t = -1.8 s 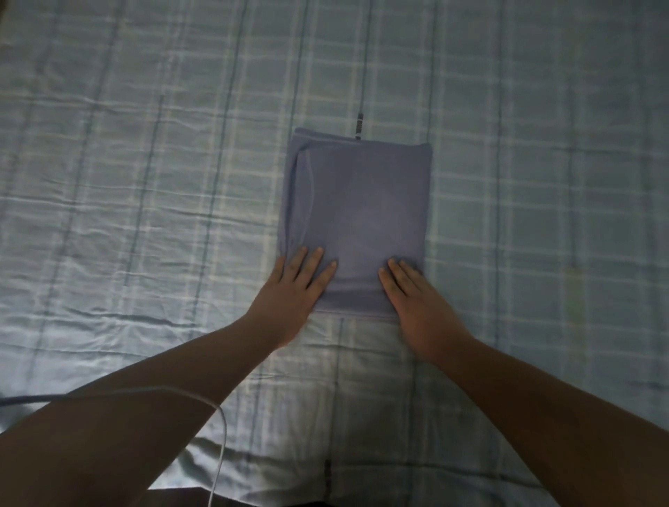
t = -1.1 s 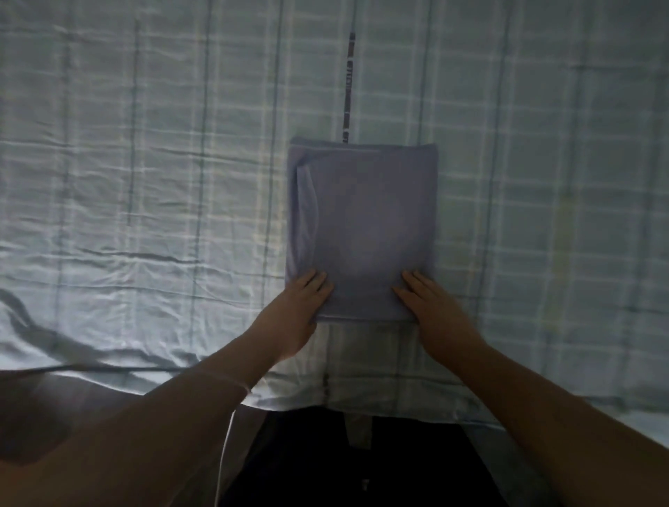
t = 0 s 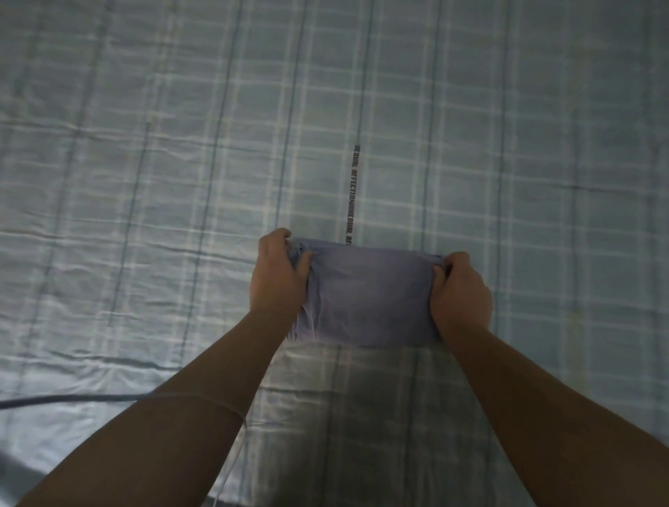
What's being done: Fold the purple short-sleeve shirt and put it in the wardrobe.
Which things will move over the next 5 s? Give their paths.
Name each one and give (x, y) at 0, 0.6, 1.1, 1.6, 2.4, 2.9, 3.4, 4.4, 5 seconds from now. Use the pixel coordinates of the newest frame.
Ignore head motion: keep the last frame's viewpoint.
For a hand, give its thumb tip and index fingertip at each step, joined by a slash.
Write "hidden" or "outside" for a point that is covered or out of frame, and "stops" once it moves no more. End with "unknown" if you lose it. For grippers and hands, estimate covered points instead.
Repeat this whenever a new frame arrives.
purple short-sleeve shirt: (366, 295) (366, 294) (366, 294) (370, 295) (470, 386) hidden hidden hidden hidden
left hand: (307, 251)/(289, 233) (347, 302)/(341, 263) (337, 295)/(331, 259) (327, 275)/(292, 284) (345, 366)/(344, 331) unknown
right hand: (439, 265)/(445, 271) (380, 300)/(391, 261) (391, 288)/(395, 261) (428, 286)/(442, 295) (645, 353)/(597, 341) unknown

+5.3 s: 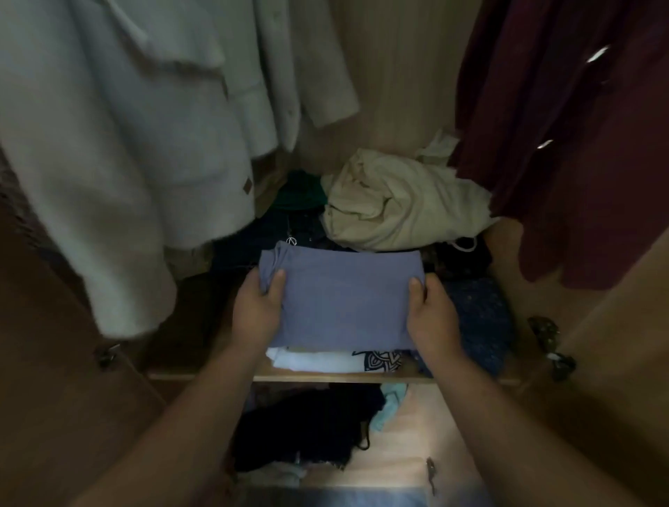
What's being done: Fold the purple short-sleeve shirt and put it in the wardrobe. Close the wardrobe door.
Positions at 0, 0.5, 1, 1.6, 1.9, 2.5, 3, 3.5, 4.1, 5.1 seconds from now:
purple short-sleeve shirt: (345, 299) (345, 314) (341, 313) (330, 310) stops
right wooden wardrobe door: (622, 408) (622, 408) (622, 408) (622, 408) (622, 408) (622, 408) outside (523, 340) (491, 265) hidden
left wooden wardrobe door: (52, 418) (52, 418) (52, 418) (52, 418) (52, 418) (52, 418) (52, 418) (52, 418) (52, 418) outside
left hand: (281, 268)/(283, 273) (293, 291)/(270, 297) (334, 312)/(325, 289) (341, 312)/(333, 294) (445, 440)/(439, 391) outside outside outside/(354, 464) (306, 389)/(312, 355) outside
right hand: (413, 277)/(409, 293) (394, 291)/(402, 313) (351, 305)/(355, 289) (395, 325)/(398, 308) (550, 487)/(550, 432) outside outside outside/(454, 491) (353, 404)/(373, 339) outside

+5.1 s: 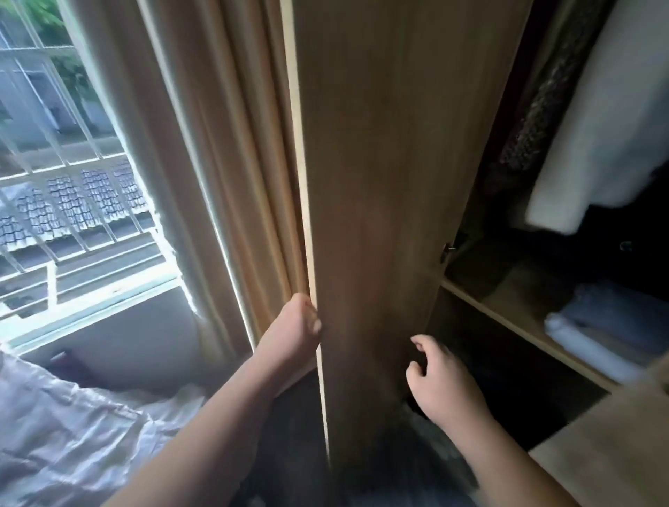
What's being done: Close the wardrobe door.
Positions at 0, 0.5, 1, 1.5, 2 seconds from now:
right wooden wardrobe door: (617, 450) (617, 450) (617, 450) outside outside
left wooden wardrobe door: (387, 188) (443, 232) (530, 227) (510, 184) (496, 178)
left hand: (316, 319)/(312, 317) (359, 353)/(372, 323) (562, 400)/(551, 377) (646, 356)/(639, 335) (624, 347)/(629, 320)
right hand: (412, 360)/(412, 335) (450, 384)/(457, 354) (668, 457)/outside outside outside

